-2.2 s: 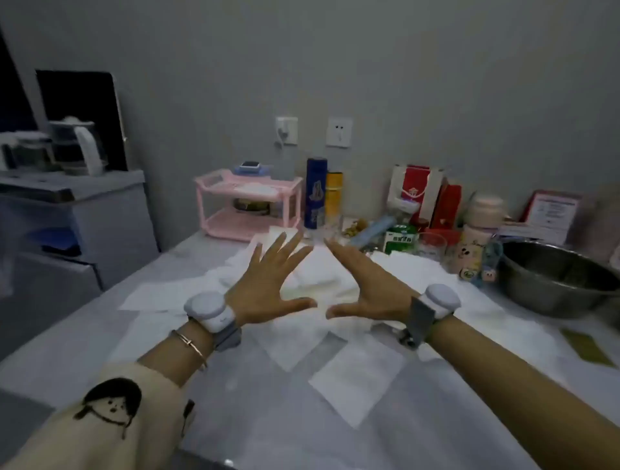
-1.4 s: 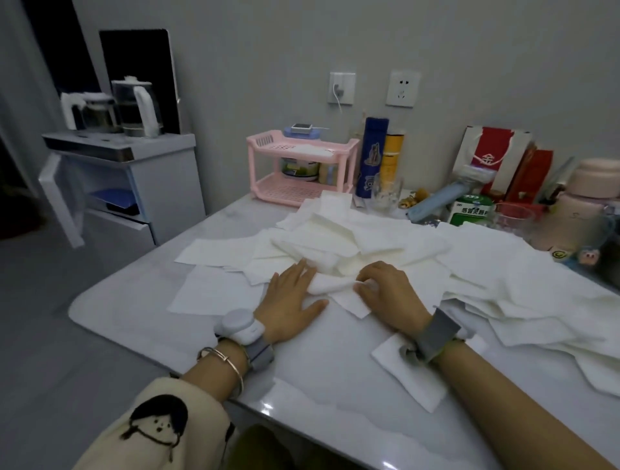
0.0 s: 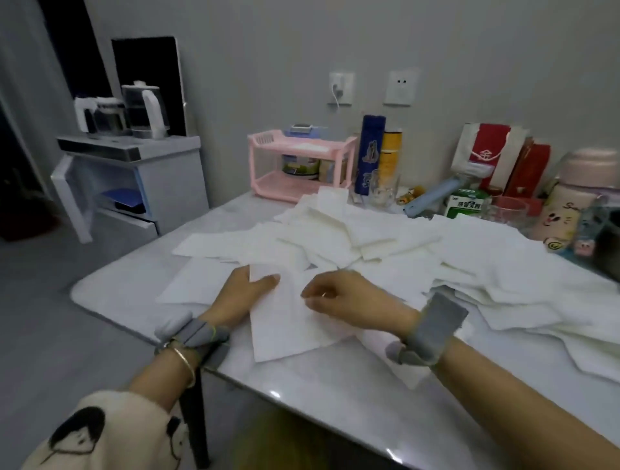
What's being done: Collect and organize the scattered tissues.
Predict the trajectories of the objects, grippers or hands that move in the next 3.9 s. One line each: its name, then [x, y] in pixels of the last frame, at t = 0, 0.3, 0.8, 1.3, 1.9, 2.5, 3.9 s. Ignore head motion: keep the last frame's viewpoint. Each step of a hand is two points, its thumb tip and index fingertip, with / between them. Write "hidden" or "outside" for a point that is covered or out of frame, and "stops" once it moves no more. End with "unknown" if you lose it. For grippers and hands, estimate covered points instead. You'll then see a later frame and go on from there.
white tissue: [294, 317] [300, 322] [300, 322] [295, 319] [294, 344] [285, 343] [278, 339]
white tissue: hidden [366, 267] [365, 256] [347, 230] [368, 299] [348, 351] [353, 331]
left hand: [277, 270]/[281, 274] [275, 284]/[279, 284] [278, 286]/[282, 289] [272, 274]/[281, 277] [271, 296]/[282, 298] [272, 296]/[282, 296] [266, 292]/[276, 297]
right hand: [306, 296]/[302, 293] [332, 301]/[323, 285] [323, 255]/[327, 252] [361, 225]/[362, 216] [400, 268]/[397, 258] [308, 317]/[313, 327] [373, 313]/[381, 304]

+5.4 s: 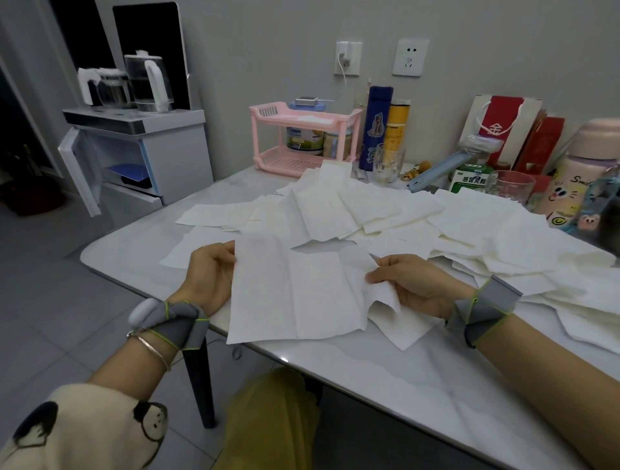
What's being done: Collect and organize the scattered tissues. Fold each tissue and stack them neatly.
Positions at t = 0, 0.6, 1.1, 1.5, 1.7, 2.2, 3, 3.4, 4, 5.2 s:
white tissue: [271, 289] [320, 294] [308, 296] [308, 296] [308, 296] [308, 296] [308, 296] hidden hidden hidden
white tissue: [347, 291] [367, 286] [365, 293] [365, 293] [365, 293] [365, 293] [365, 293] [365, 293] [374, 278] [299, 295]
white tissue: [312, 215] [312, 215] [312, 215] [305, 213] [307, 213] [280, 246] [302, 282] [292, 290] [289, 293] [269, 293]
white tissue: [407, 324] [407, 324] [407, 324] [407, 324] [407, 324] [407, 324] [407, 324] [407, 324] [407, 324] [401, 308]
left hand: [240, 261]/[265, 248] [290, 282]/[312, 282] [291, 275]/[304, 266] [283, 261]/[294, 259] [275, 255]/[280, 242] [242, 238]/[252, 235] [255, 250]/[240, 263] stops
right hand: [364, 280]/[368, 275] [362, 277]/[366, 275] [331, 243]/[324, 230] [316, 237]/[305, 225] [329, 184]/[324, 177] [299, 215]/[284, 209] [321, 234]/[327, 227] [314, 242]/[319, 234] [359, 255]/[378, 250] [387, 306]/[369, 284]

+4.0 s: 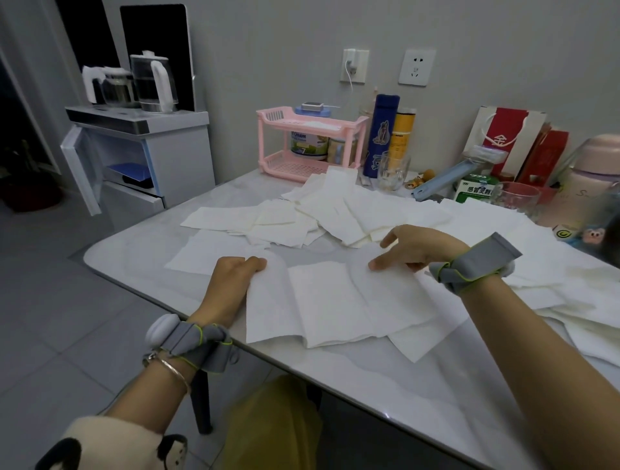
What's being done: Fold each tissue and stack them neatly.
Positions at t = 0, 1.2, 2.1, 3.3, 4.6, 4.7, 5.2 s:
white tissue: [389, 291] [315, 306] [315, 306] [315, 306] hidden hidden hidden
white tissue: [295, 300] [275, 300] [275, 300] [275, 300] [272, 297] stops
white tissue: [429, 331] [417, 321] [376, 296] [344, 306] [339, 297] [344, 297] [345, 297]
right hand: [367, 263]/[384, 258] [395, 317]/[377, 294] [353, 295]/[366, 292] [318, 283]/[322, 288] [374, 256]/[358, 257] [378, 257]/[363, 260] [378, 263]/[363, 263]

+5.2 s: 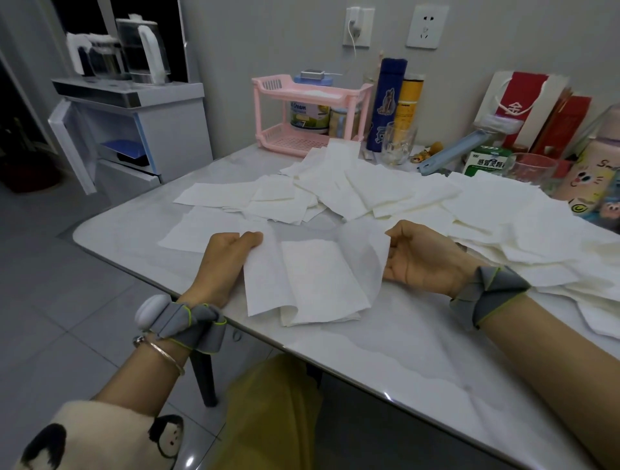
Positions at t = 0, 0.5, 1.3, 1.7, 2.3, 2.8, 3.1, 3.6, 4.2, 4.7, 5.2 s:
white tissue: [267, 276] [280, 258] [310, 280] [310, 280] [310, 280] [310, 280] [310, 280] [310, 280] hidden hidden hidden
white tissue: [345, 274] [347, 277] [379, 289] stops
white tissue: [199, 228] [199, 228] [213, 230] [228, 219] [249, 232] [275, 255] [276, 278] [316, 234] [283, 263] [275, 278] [283, 283]
left hand: [259, 232]/[242, 250] [235, 204]/[284, 256] [245, 241]/[232, 231] [204, 209]/[206, 209] [237, 183]/[243, 162] [221, 266]/[233, 263] [224, 295]/[234, 298] [217, 196]/[230, 192] [258, 249]/[265, 247] [247, 265]/[244, 268] [248, 249]/[218, 206]
right hand: [381, 240]/[365, 240] [374, 242]/[361, 243] [396, 215]/[395, 217] [377, 215]/[374, 210] [305, 218]/[296, 214] [342, 287]/[335, 282] [348, 289]/[336, 291] [335, 168]/[338, 164] [308, 194]/[316, 187] [312, 240]/[327, 241] [333, 225]/[341, 215]

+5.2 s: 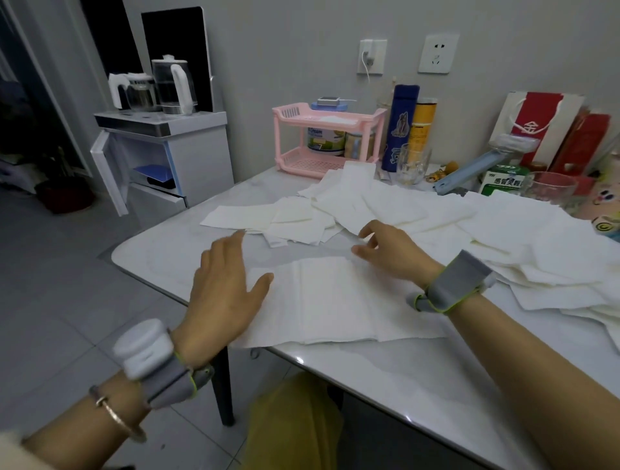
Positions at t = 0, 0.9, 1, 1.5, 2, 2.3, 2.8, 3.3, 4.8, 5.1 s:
white tissue: [399, 310] [395, 293] [394, 291] [326, 291] [342, 291] [342, 291] [342, 291] [342, 291] hidden hidden
white tissue: [305, 302] [297, 288] [295, 289] [264, 277] [264, 277] [264, 277] [264, 277] [264, 277] [264, 277] [292, 279]
white tissue: [441, 242] [441, 242] [441, 242] [441, 242] [441, 242] [413, 242] [390, 231] [356, 195] [376, 292] [377, 290]
left hand: [270, 269]/[243, 229] [344, 331]/[347, 285] [346, 330]/[349, 287] [306, 280]/[301, 276] [345, 324]/[340, 281] [352, 309]/[352, 280] [349, 299]/[344, 267] [311, 208]/[321, 247] [329, 267]/[312, 252] [290, 267]/[264, 255]
right hand: [351, 245]/[358, 235] [377, 260]/[382, 243] [371, 245]/[376, 236] [317, 252]/[324, 246] [393, 239]/[389, 229] [352, 246]/[355, 237] [392, 217]/[395, 199] [388, 206]/[393, 198] [386, 275]/[384, 265] [388, 276]/[385, 261]

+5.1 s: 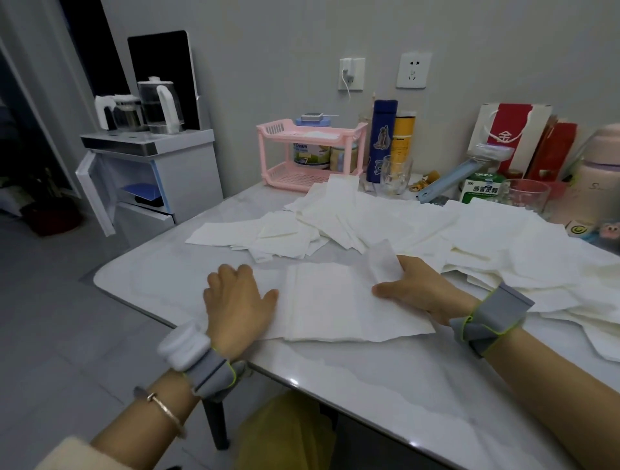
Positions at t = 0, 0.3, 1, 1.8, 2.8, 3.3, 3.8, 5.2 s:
white tissue: [271, 296] [267, 297] [274, 299] [322, 307] [314, 323] [314, 323] [314, 323] hidden
white tissue: [358, 302] [357, 302] [348, 300] [395, 291] [395, 291] [395, 291] [395, 291] [393, 312]
white tissue: [224, 234] [224, 234] [224, 234] [224, 234] [262, 203] [295, 249] [318, 265] [313, 301]
left hand: [275, 282]/[248, 272] [278, 290]/[244, 288] [271, 274]/[261, 257] [305, 271]/[305, 262] [245, 198]/[246, 187] [270, 205]/[261, 188] [323, 241]/[339, 255] [307, 278]/[297, 241]
right hand: [372, 287]/[368, 272] [367, 283]/[384, 257] [331, 304]/[319, 296] [339, 284]/[324, 277] [323, 299]/[310, 288] [307, 223]/[295, 224] [302, 233]/[308, 262] [361, 257]/[364, 247]

